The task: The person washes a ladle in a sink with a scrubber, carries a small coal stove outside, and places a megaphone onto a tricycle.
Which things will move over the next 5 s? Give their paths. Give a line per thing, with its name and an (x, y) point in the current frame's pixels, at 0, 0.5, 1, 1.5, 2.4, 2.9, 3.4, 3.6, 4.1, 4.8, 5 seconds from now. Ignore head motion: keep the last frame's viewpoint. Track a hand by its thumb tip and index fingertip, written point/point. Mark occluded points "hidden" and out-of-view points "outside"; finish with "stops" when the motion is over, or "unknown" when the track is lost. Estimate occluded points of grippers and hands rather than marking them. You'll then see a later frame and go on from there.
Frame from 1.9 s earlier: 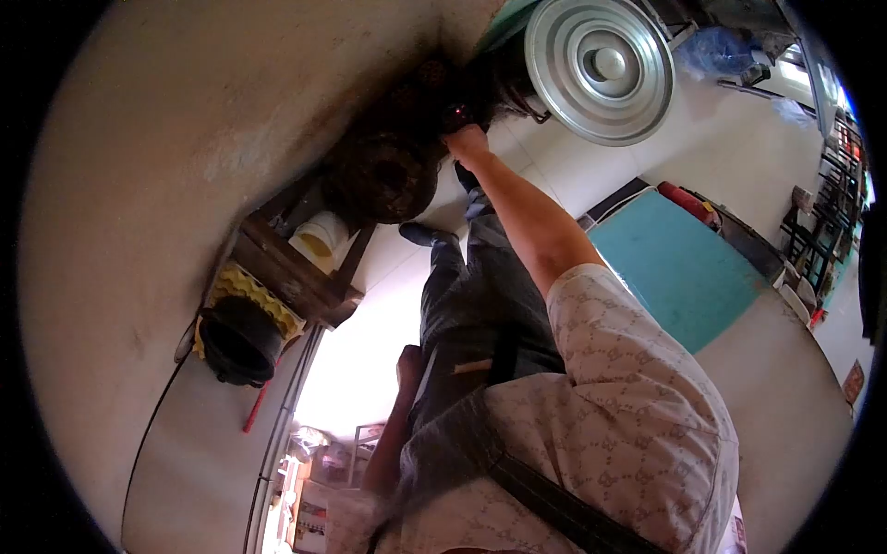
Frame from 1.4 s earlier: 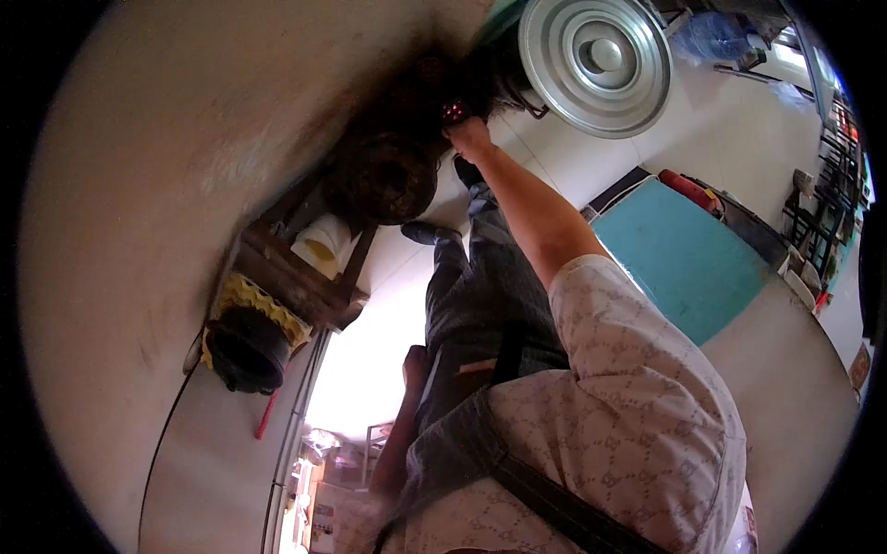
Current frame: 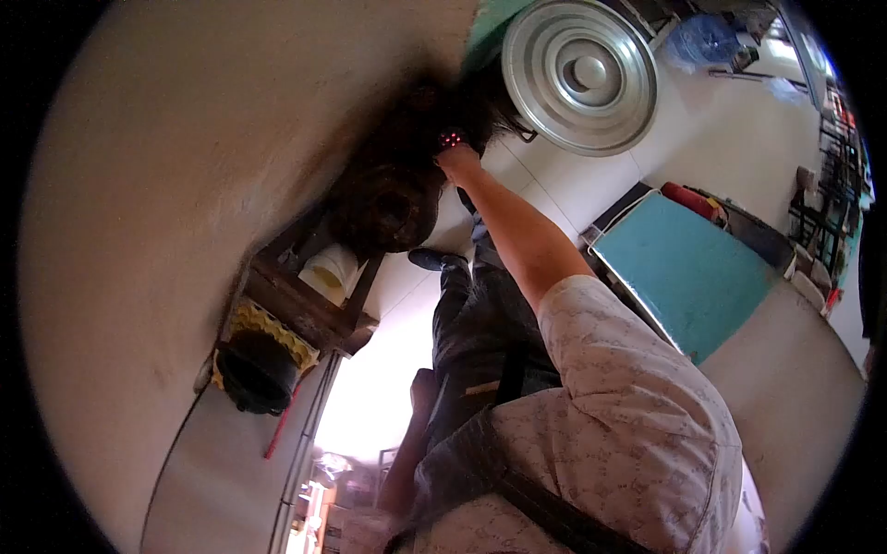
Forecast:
metal fire tongs: hidden (462, 200) (301, 330) (315, 322) (314, 317) (314, 317) (314, 317) (314, 317) hidden hidden hidden
black pot lid: hidden hidden (243, 400) (243, 400) (246, 393) (227, 427) (246, 396) (247, 395) (256, 408) hidden hidden
left hand: (438, 373)/(432, 379) (433, 373)/(431, 374) (423, 382)/(427, 381) (426, 391)/(432, 388) (241, 395)/(237, 399) (226, 433)/(221, 434) (247, 401)/(239, 399) (245, 399)/(236, 397) (366, 445)/(357, 437) (416, 481)/(423, 476) (430, 465)/(432, 464)
right hand: (444, 167)/(450, 163) (477, 230)/(490, 236) (341, 355)/(326, 336) (348, 342)/(332, 330) (472, 294)/(476, 294) (437, 304)/(443, 308) (444, 302)/(445, 306) (463, 298)/(464, 300) (391, 338)/(397, 335) (358, 467)/(358, 462) (348, 470)/(348, 464)

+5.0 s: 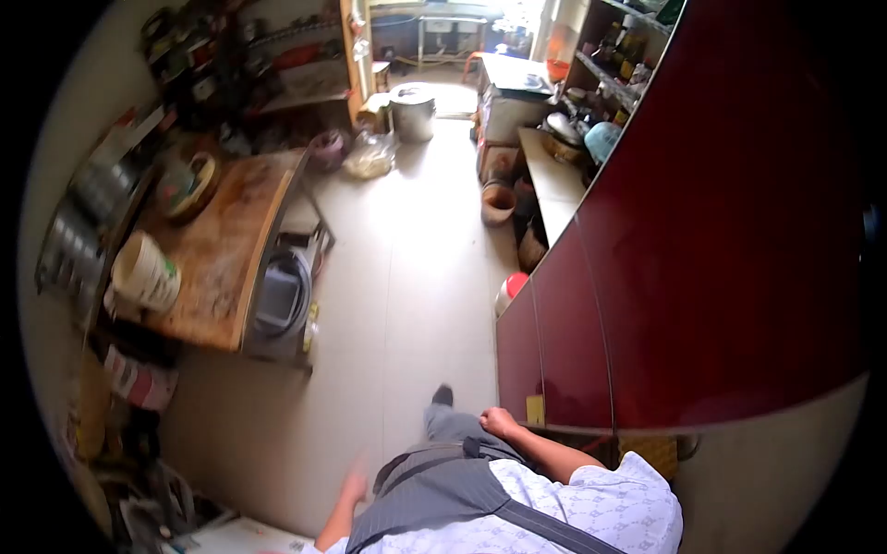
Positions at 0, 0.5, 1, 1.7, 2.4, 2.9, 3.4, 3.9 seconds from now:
black ladle with metal handle: hidden hidden (537, 41) (545, 43) (554, 42) (553, 43) (549, 45) (551, 61)
left hand: (370, 486)/(365, 482) (341, 330)/(342, 333) (374, 162)/(372, 169) (434, 104)/(431, 106) (450, 87)/(449, 90) (448, 87)/(446, 90) (448, 88)/(445, 91) (413, 98)/(412, 101)
right hand: (480, 418)/(482, 419) (431, 230)/(439, 238) (496, 142)/(498, 147) (550, 55)/(559, 55) (555, 52)/(559, 53) (551, 53)/(554, 54) (548, 50)/(551, 53) (548, 59)/(552, 63)

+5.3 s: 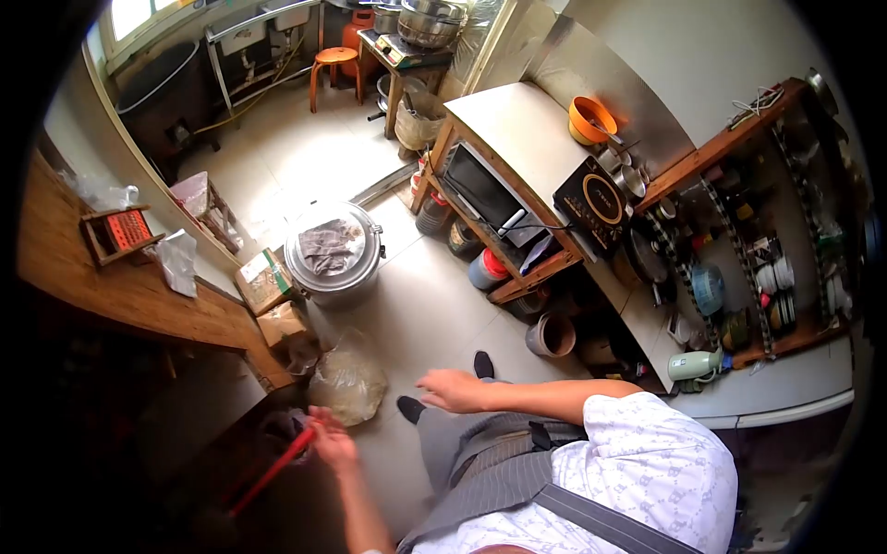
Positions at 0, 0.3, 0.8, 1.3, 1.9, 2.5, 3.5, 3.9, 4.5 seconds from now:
red-handled fly swatter: (270, 474) (254, 465) (362, 243) (743, 221) (643, 147) (461, 139) (471, 199) (513, 158) (497, 101)
left hand: (310, 423)/(309, 411) (403, 438)/(400, 429) (456, 403)/(451, 384) (443, 386)/(440, 398) (426, 423)/(424, 436) (423, 486)/(425, 497) (464, 331)/(461, 335) (513, 291)/(503, 295) (493, 222)/(485, 225)
right hand: (426, 400)/(421, 386) (399, 448)/(376, 425) (454, 369)/(449, 350) (647, 280)/(638, 264) (580, 238)/(571, 227) (421, 220)/(420, 211) (502, 262)/(501, 269) (534, 219)/(534, 223) (540, 163)/(545, 162)

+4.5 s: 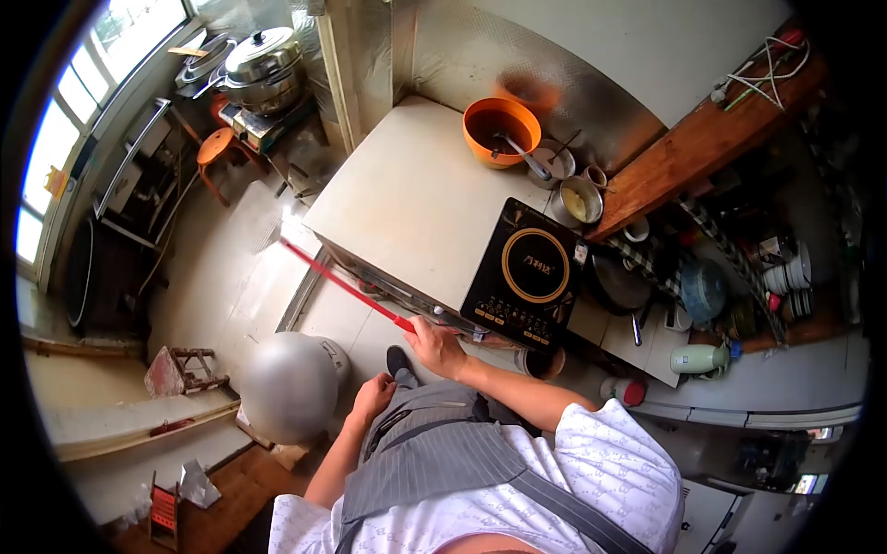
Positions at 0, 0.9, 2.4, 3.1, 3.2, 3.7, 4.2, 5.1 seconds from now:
red-handled fly swatter: (322, 270) (514, 88) (423, 127) (366, 169) (370, 180) (373, 206) (385, 202) (371, 194)
left hand: (395, 385)/(391, 383) (416, 404)/(416, 407) (322, 374)/(325, 378) (319, 354)/(321, 359) (317, 351)/(318, 356) (319, 354)/(325, 368) (315, 356)/(316, 365) (322, 335)/(320, 337)
right hand: (408, 334)/(416, 325) (554, 102)/(537, 93) (412, 154)/(420, 147) (373, 215)/(378, 194) (376, 237)/(378, 217) (367, 269)/(378, 266) (384, 262)/(398, 265) (368, 258)/(386, 266)

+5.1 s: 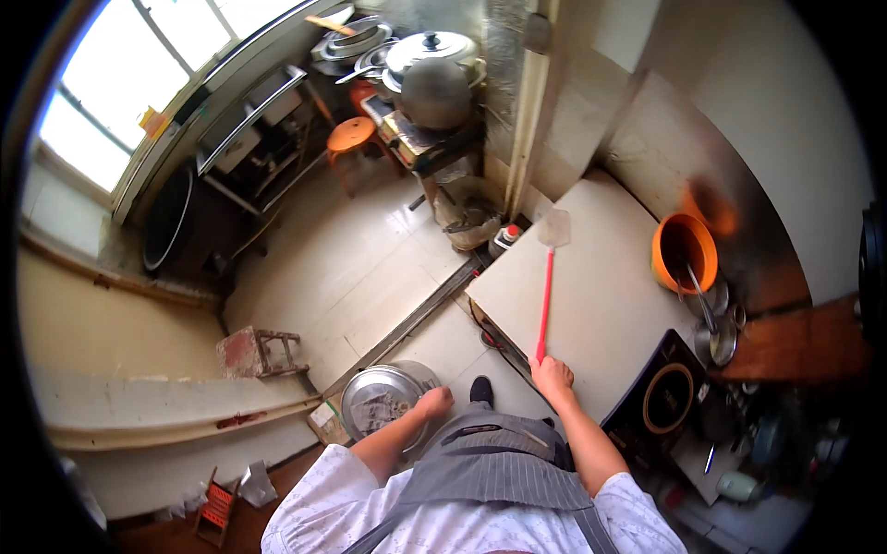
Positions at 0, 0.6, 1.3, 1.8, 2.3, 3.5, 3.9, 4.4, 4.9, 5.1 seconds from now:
black ladle with metal handle: (697, 287) (697, 287) (734, 274) (726, 284) (716, 281) (229, 101) (211, 122) (205, 138) stops
left hand: (451, 402)/(446, 401) (489, 387)/(483, 392) (486, 437)/(478, 441) (477, 417)/(472, 420) (451, 426)/(447, 427) (259, 221)/(264, 226) (212, 143)/(221, 141) (207, 141)/(210, 141) (201, 148)/(203, 149) (202, 144)/(203, 145)
right hand: (533, 359)/(545, 368) (699, 312)/(717, 300) (734, 307)/(737, 296) (728, 320)/(720, 317) (710, 317)/(712, 309) (239, 107)/(239, 108) (216, 126)/(219, 125) (207, 125)/(209, 127) (202, 117)/(204, 112) (201, 117)/(204, 113)

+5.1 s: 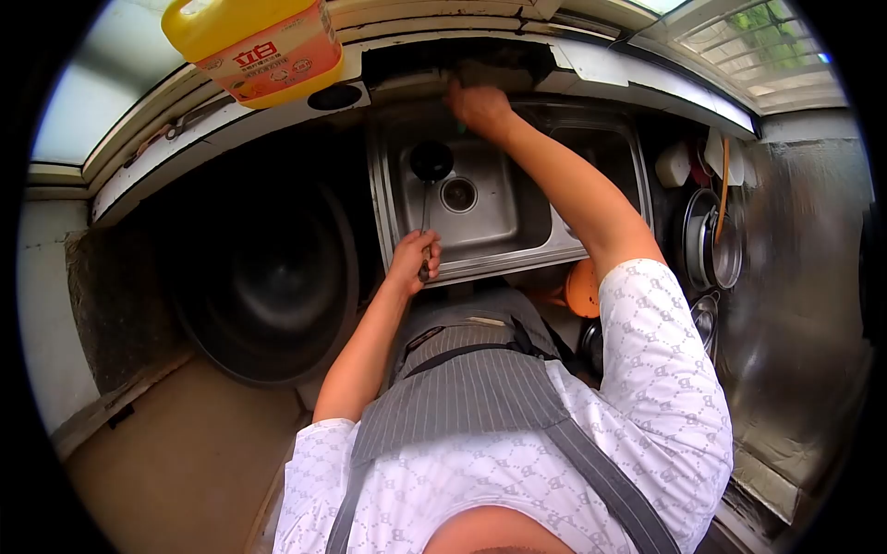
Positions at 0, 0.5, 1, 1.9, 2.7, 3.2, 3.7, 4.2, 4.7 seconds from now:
black ladle with metal handle: (425, 197) (449, 182) (457, 178) (470, 182) (556, 188) stops
steel wool scrubber: (560, 166) (560, 166) (560, 166) (554, 169) (562, 164) (566, 179) (568, 173) (575, 174) (577, 173)
left hand: (431, 229)/(436, 237) (454, 216)/(456, 222) (466, 212)/(468, 216) (481, 219)/(481, 226) (544, 207)/(541, 223) stops
right hand: (448, 100)/(459, 90) (446, 99)/(463, 92) (451, 101)/(468, 91) (558, 176)/(554, 162) (574, 170)/(577, 155) (576, 181)/(578, 174) (585, 178)/(580, 166) (593, 181)/(590, 169) (591, 181)/(587, 168)

